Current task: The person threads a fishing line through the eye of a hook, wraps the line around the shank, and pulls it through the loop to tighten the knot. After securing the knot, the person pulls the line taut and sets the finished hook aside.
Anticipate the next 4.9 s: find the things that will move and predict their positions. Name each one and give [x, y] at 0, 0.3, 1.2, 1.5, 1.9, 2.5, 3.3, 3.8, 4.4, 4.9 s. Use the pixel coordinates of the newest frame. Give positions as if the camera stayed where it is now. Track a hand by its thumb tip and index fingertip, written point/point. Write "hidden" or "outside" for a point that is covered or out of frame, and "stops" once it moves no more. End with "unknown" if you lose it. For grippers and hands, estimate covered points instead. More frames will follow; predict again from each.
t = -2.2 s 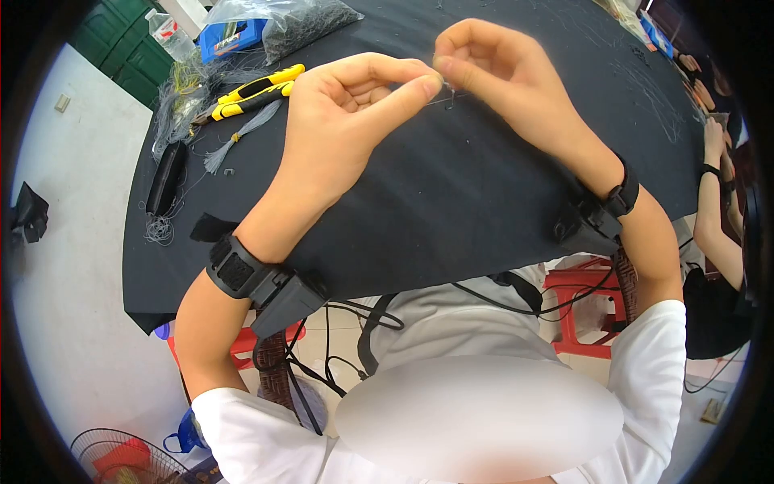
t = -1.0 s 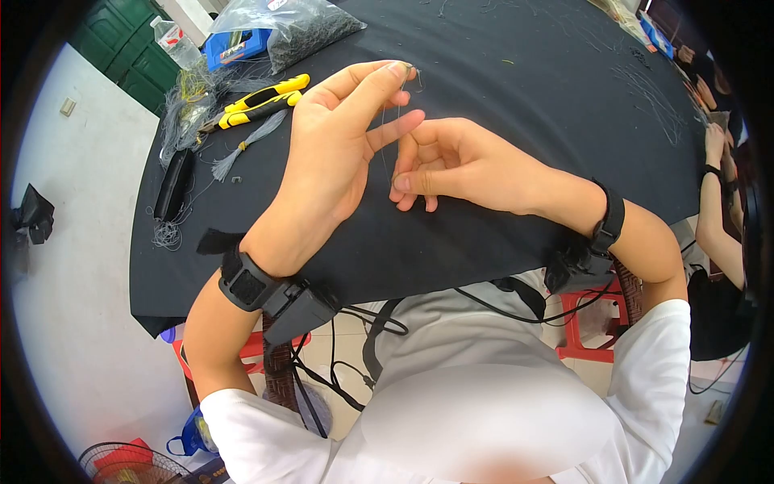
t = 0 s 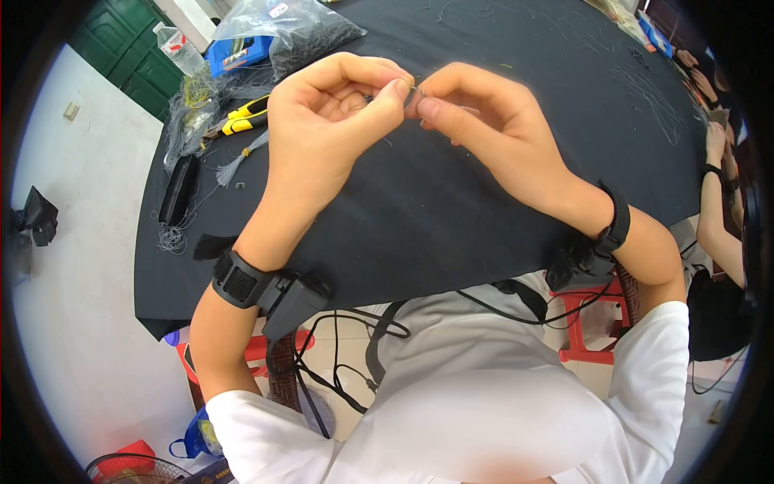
grey fishing line with hooks tied on: [414, 92] [420, 90] [376, 103] [352, 105] [337, 116] [331, 121] [318, 153] [365, 125] [392, 173] [403, 165]
left hand: [401, 86]/[402, 73] [396, 89]/[405, 82] [337, 68]/[333, 59] [290, 61]/[286, 57] [260, 63]/[253, 62] [240, 67]/[235, 67] [232, 63]/[228, 64] [347, 58]/[353, 44] [403, 101]/[411, 80] unknown
right hand: [425, 113]/[419, 115] [430, 113]/[422, 117] [420, 153]/[427, 163] [418, 168]/[426, 174] [422, 186]/[431, 190] [421, 190]/[435, 195] [416, 194]/[419, 192] [419, 146]/[419, 143] [440, 113]/[411, 91] [442, 107]/[423, 104]

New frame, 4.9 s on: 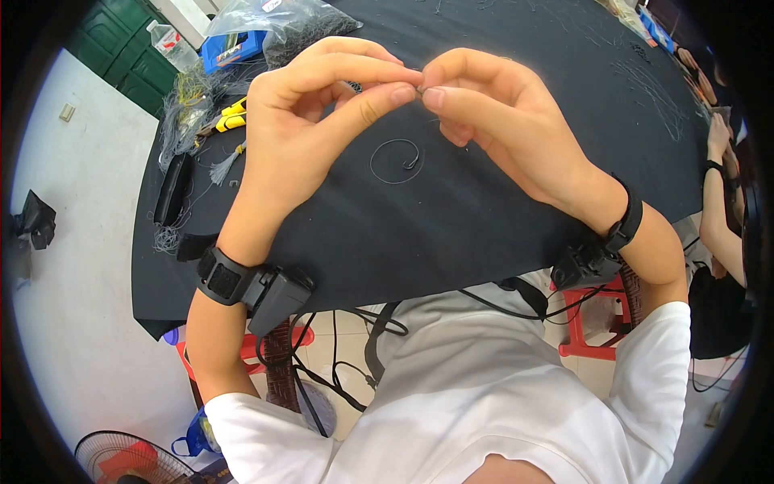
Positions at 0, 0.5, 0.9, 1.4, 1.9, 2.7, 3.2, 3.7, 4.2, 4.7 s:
grey fishing line with hooks tied on: [398, 161] [401, 160] [406, 158] [411, 155] stops
right hand: [438, 100]/[419, 96] [443, 98]/[424, 85] [435, 98]/[424, 86] [447, 107]/[433, 87] [445, 108]/[434, 91] [439, 117]/[433, 102] [436, 113]/[430, 102] [437, 111]/[431, 101] [433, 103]/[432, 98] [427, 113]/[423, 104]

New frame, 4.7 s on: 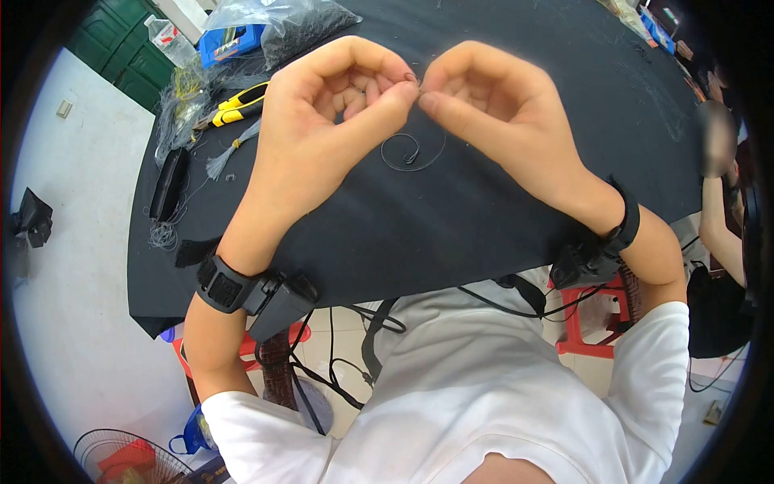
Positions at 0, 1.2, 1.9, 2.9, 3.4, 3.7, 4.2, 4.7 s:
grey fishing line with hooks tied on: [415, 151] [671, 25] [655, 92] hidden hidden hidden hidden hidden
grey fishing line strand: hidden hidden hidden hidden [457, 118] [397, 143] [386, 147] [396, 142]
left hand: [400, 96]/[404, 80] [391, 105]/[403, 106] [373, 104]/[377, 110] [384, 118]/[398, 124] [377, 98]/[396, 96] [296, 50]/[360, 60] [354, 81]/[369, 101] [355, 80]/[369, 99]
right hand: [430, 105]/[426, 96] outside [685, 43]/[687, 49] [646, 106]/[643, 101] [525, 91]/[520, 82] [290, 51]/[288, 58] [374, 80]/[366, 81] [414, 62]/[409, 56]

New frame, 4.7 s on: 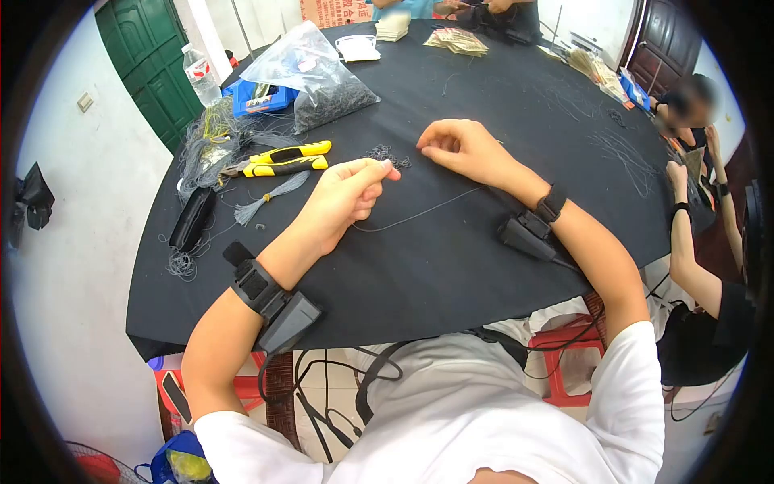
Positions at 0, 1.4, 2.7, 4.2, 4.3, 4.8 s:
small dark fishing hook: hidden [407, 169] [410, 145] [419, 182] stops
left hand: [388, 164]/[395, 180] [398, 172]/[404, 189] [397, 175]/[405, 187] [415, 186]/[418, 192] [417, 185]/[420, 192] [418, 192]/[420, 192]
right hand: [428, 151]/[424, 145] [419, 166]/[417, 160] [419, 152]/[419, 151] [441, 182]/[423, 168] [439, 184]/[427, 173] [433, 189]/[432, 181]

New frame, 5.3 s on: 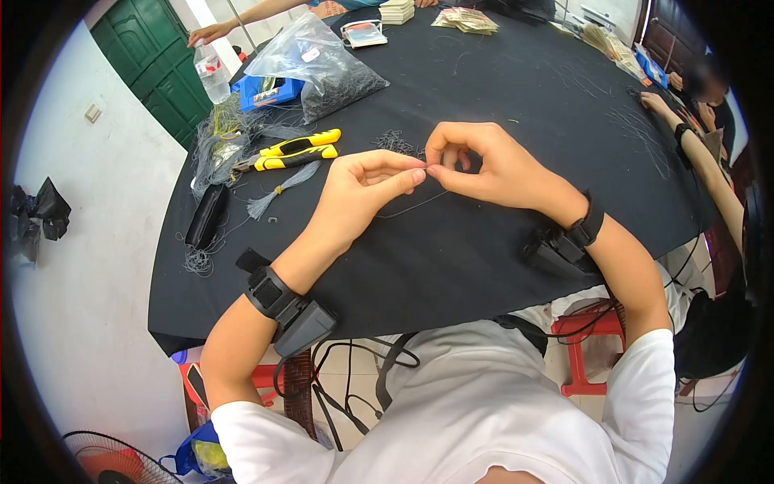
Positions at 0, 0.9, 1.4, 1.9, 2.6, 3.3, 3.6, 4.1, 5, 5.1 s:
grey fishing line strand: [414, 207] [414, 207] [415, 207] [415, 207] [415, 206] [413, 200] [408, 201] [490, 172] [469, 157] [469, 153]
small dark fishing hook: [427, 167] [426, 168] [426, 169] [424, 172] [430, 171] [426, 174] [419, 171] [440, 172] [452, 206] [443, 193]
left hand: [421, 177]/[422, 170] [417, 173]/[418, 168] [417, 176]/[418, 169] [417, 176]/[418, 170] [422, 175]/[425, 175] [416, 170]/[419, 169] [413, 169]/[417, 166] [425, 163]/[430, 167] [442, 199]/[445, 199] [432, 188]/[436, 186]
right hand: [436, 173]/[438, 166] [436, 171]/[435, 165] [438, 173]/[437, 168] [436, 176]/[437, 172] [440, 181]/[442, 172] [439, 175]/[439, 169] [431, 192]/[423, 180] [423, 208]/[419, 208] [478, 96]/[470, 90] [475, 93]/[464, 87]

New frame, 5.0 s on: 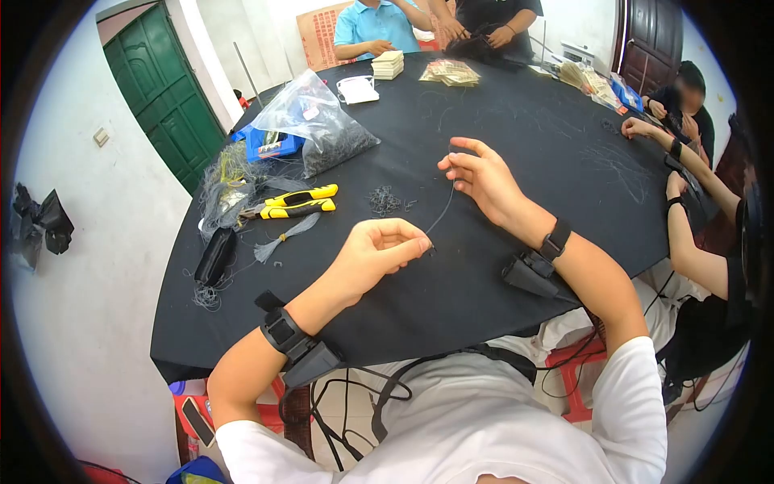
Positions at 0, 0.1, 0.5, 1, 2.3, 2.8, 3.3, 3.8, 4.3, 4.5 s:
grey fishing line strand: [446, 208] [445, 205] [404, 245] [413, 252] [408, 234] [407, 236] stops
small dark fishing hook: [432, 249] [423, 240] [407, 209] [407, 214] stops
left hand: [422, 244]/[426, 245] [414, 236]/[418, 234] [395, 216]/[396, 210] [395, 219]/[397, 213] [400, 219]/[405, 212] stops
right hand: [454, 155]/[448, 148] [450, 153]/[441, 147] [425, 193]/[422, 200] [430, 205]/[433, 216] [416, 222]/[418, 215] stops

